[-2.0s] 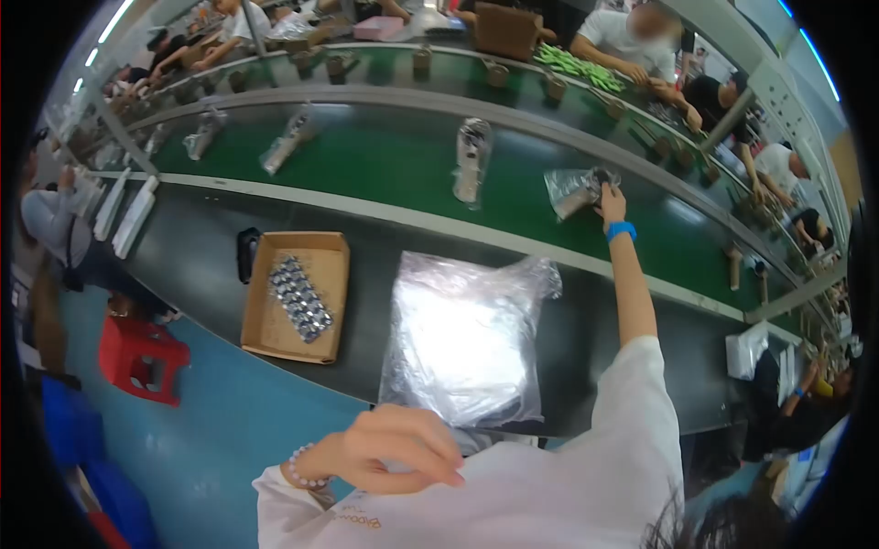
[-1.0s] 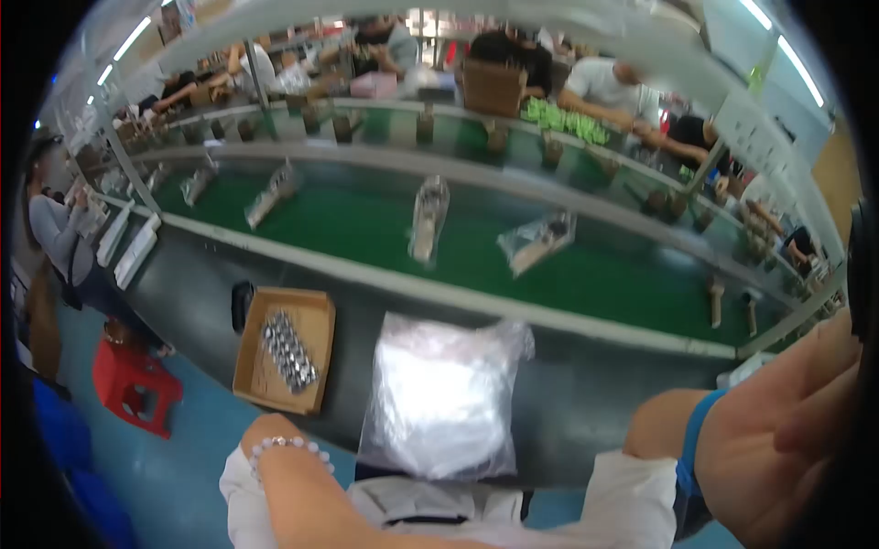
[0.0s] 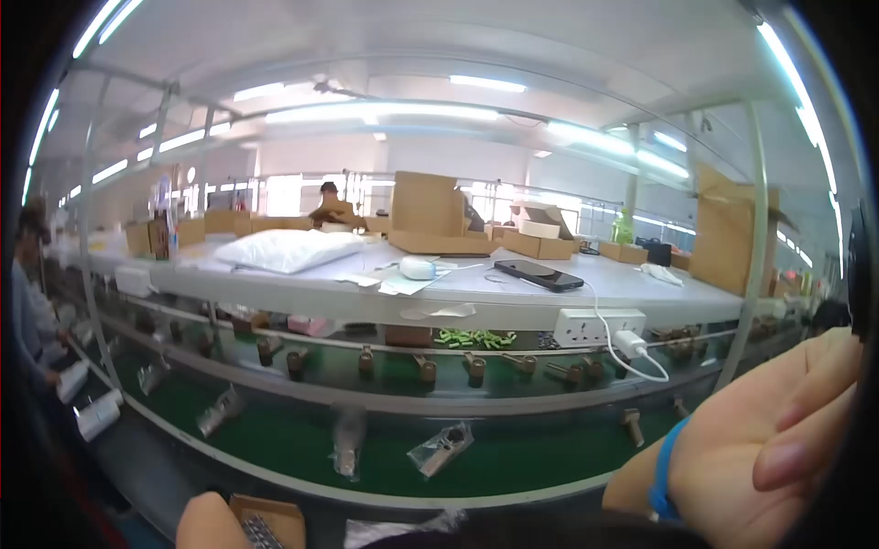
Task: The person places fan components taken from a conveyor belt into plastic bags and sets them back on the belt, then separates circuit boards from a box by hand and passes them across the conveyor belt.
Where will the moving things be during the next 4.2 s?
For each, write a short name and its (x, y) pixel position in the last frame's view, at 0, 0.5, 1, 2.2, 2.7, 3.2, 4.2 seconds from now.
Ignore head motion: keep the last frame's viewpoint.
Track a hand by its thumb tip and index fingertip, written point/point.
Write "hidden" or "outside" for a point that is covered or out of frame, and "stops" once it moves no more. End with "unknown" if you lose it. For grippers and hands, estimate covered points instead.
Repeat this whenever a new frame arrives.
left hand: (350, 396)/(351, 362) (359, 233)/(362, 198) (308, 387)/(311, 337) unknown

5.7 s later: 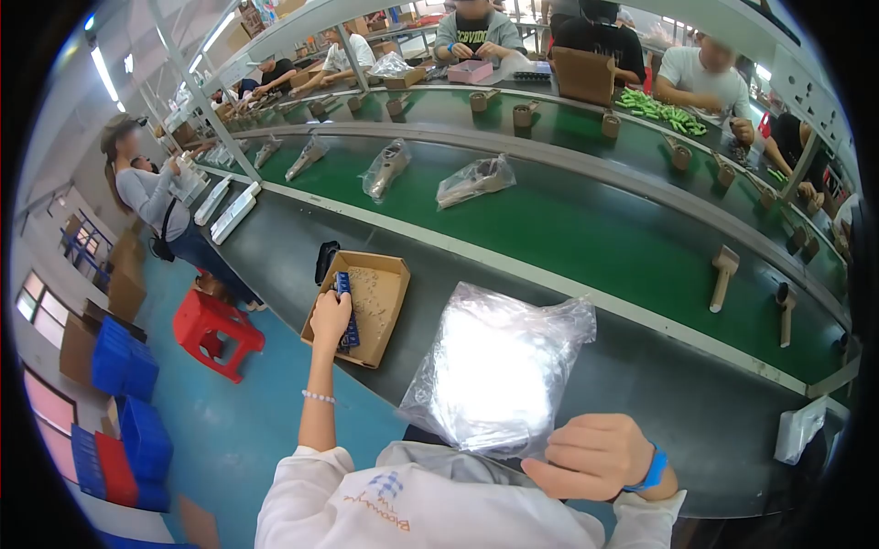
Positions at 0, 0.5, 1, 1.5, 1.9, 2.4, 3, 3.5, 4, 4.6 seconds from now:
blue circuit board strips: (345, 309) (325, 287) (382, 170) (471, 104) (474, 112) (485, 127) (474, 137) (468, 134) (465, 115) hidden
left hand: (345, 295)/(338, 300) (317, 273)/(325, 275) (376, 149)/(392, 154) (477, 93)/(480, 96) (482, 98)/(478, 101) (489, 119)/(487, 120) (461, 129)/(465, 129) (452, 127)/(456, 123) (452, 109)/(459, 106) (490, 132)/(495, 128)
right hand: (547, 463)/(536, 459) (535, 437)/(524, 431) (530, 264)/(521, 269) (536, 229)/(531, 233) (532, 236)/(528, 238) (530, 239)/(525, 240) (528, 241)/(523, 241) (525, 243)/(520, 241) (521, 246)/(515, 243) (518, 247)/(515, 243)

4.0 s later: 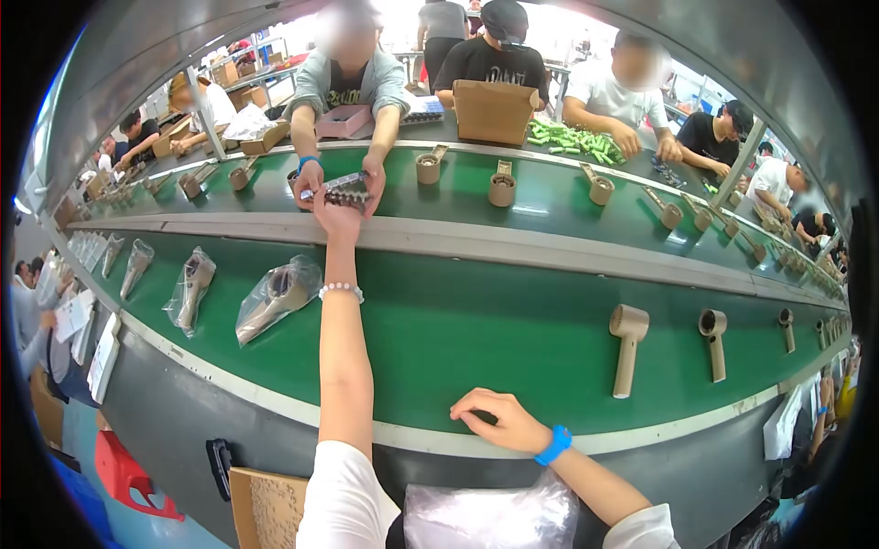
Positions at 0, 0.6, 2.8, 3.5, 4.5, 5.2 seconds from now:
blue circuit board strips: (338, 192) hidden (292, 207) (244, 469) (258, 527) (258, 527)
beige handheld fan: (628, 344) (628, 344) (628, 344) (628, 344) (484, 352) (487, 545)
left hand: (318, 186)/(327, 179) (377, 216)/(382, 207) outside outside outside outside
right hand: (464, 417)/(455, 415) (461, 421)/(455, 417) (301, 188)/(288, 194) (180, 483)/(191, 489) (464, 333)/(487, 295) (492, 501)/(479, 495)

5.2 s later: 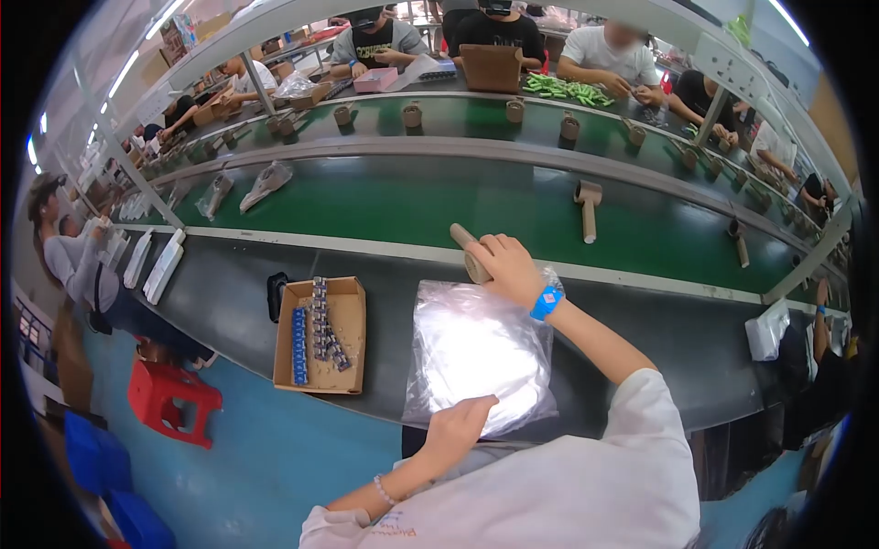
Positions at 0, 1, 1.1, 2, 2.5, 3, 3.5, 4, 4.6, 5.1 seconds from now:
beige handheld fan: (475, 255) (575, 369) (571, 374) (544, 352) (548, 406) (538, 405) (539, 410) (516, 353) (517, 185) (498, 177)
beige handheld fan: (588, 207) (588, 207) (588, 207) (588, 207) (588, 207) (588, 207) (588, 207) (588, 207) (588, 207) (462, 191)
clear plastic bag: hidden hidden hidden (494, 392) (486, 392) (509, 391) (520, 416) (513, 358) (510, 187) (494, 178)
left hand: (484, 411)/(491, 401) (502, 407)/(518, 389) (499, 402)/(513, 387) (487, 409)/(492, 406) (485, 402)/(493, 386) (515, 423)/(534, 387) (525, 444)/(545, 398) (511, 392)/(521, 324) (504, 399)/(508, 385) (501, 424)/(502, 397)
right hand: (484, 271)/(473, 248) (592, 393)/(588, 360) (588, 396)/(585, 362) (573, 361)/(557, 346) (576, 409)/(563, 384) (542, 415)/(548, 387) (537, 428)/(563, 386) (504, 407)/(514, 350) (530, 175)/(549, 166) (460, 188)/(472, 169)

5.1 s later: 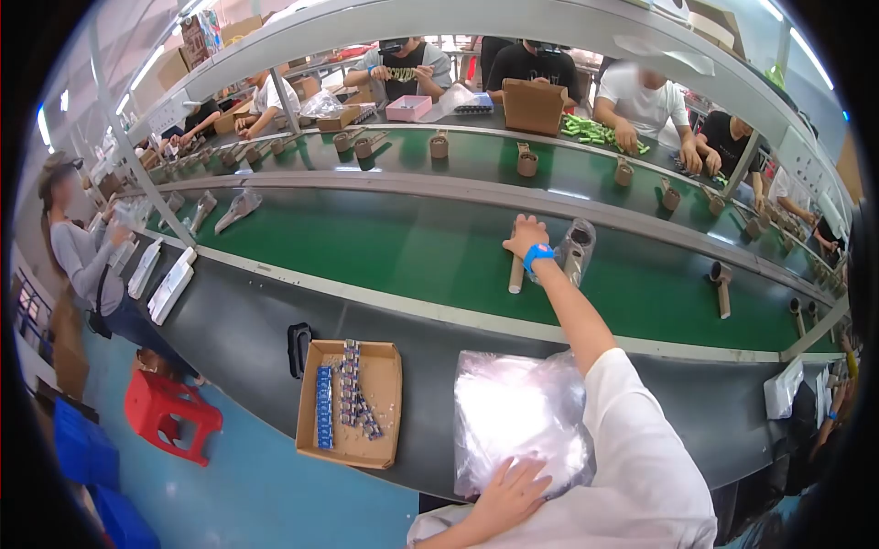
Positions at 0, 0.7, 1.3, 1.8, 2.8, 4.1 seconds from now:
beige handheld fan: (519, 257) (516, 302) (598, 448) (595, 475) (628, 478) (634, 289)
clear plastic bag: hidden hidden (560, 483) (588, 488) (681, 468) (658, 284)
left hand: (543, 500)/(548, 475) (512, 503)/(523, 497) (545, 484)/(546, 471) (546, 492)/(561, 469) (608, 510)/(634, 469) (557, 487)/(567, 476)
right hand: (506, 244)/(520, 223) (511, 323)/(521, 281) (667, 456)/(612, 426) (639, 490)/(617, 451) (613, 507)/(631, 457) (634, 231)/(640, 231)

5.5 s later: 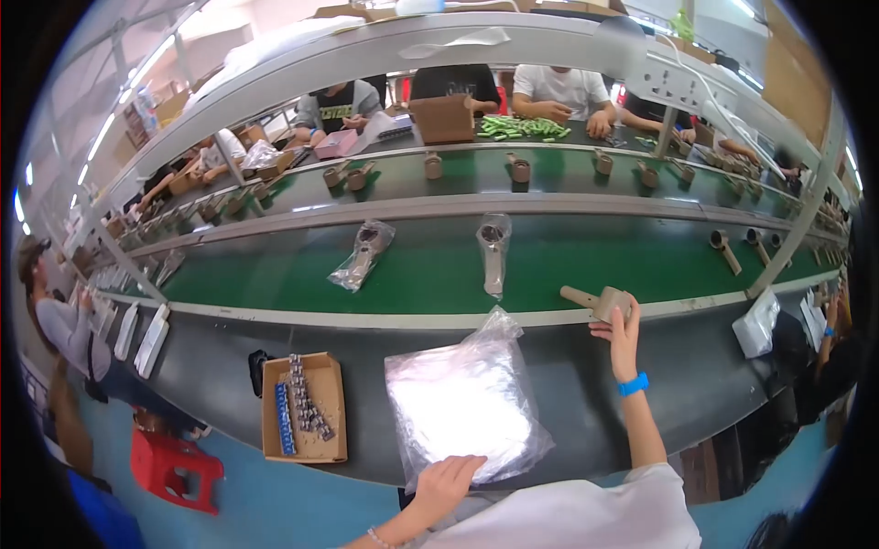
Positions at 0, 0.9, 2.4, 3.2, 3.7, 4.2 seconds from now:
beige handheld fan: (602, 303) (524, 471) (426, 493) (328, 467) (304, 429) (244, 412)
clear plastic bag: hidden (468, 460) (497, 452) (491, 455) (462, 433) (417, 412)
left hand: (467, 472)/(479, 455) (474, 462)/(479, 451) (504, 509)/(508, 459) (483, 488)/(501, 424) (453, 462)/(455, 411) (402, 447)/(388, 394)
right hand: (615, 307)/(623, 291) (625, 430)/(589, 398) (511, 494)/(528, 445) (489, 467)/(514, 394) (477, 396)/(467, 391) (429, 429)/(445, 369)

